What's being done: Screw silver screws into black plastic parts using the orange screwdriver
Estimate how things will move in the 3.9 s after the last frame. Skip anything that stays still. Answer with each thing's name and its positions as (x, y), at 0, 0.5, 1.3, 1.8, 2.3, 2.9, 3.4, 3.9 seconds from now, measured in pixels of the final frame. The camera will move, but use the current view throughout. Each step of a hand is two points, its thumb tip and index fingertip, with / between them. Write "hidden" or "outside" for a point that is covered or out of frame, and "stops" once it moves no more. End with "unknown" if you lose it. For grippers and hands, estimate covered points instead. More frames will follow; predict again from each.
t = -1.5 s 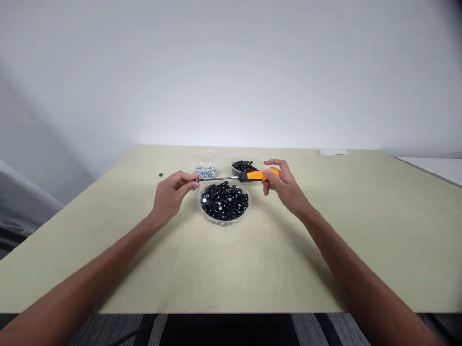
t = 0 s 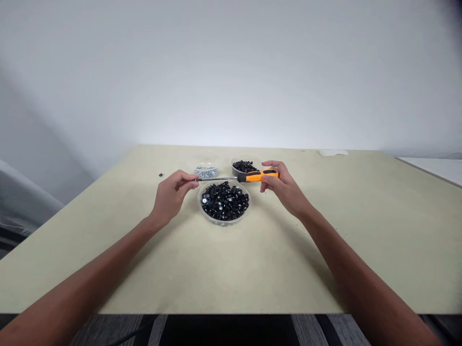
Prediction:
orange and black screwdriver: (246, 177) (247, 177) (245, 178) (246, 177) (247, 178) (249, 183) (255, 173) (251, 174)
small black plastic part with silver screw: (197, 180) (198, 180) (197, 180) (197, 179) (198, 179) (199, 183) (187, 174) (193, 179)
left hand: (197, 182)/(196, 182) (198, 183)/(197, 183) (198, 182)/(197, 182) (199, 182)/(197, 182) (198, 182)/(197, 182) (198, 186)/(200, 184) (191, 177)/(191, 172) (197, 182)/(194, 174)
right hand: (263, 174)/(262, 167) (265, 171)/(263, 166) (262, 173)/(262, 166) (263, 171)/(261, 168) (263, 174)/(260, 174) (263, 170)/(268, 192) (275, 163)/(276, 185) (267, 167)/(269, 185)

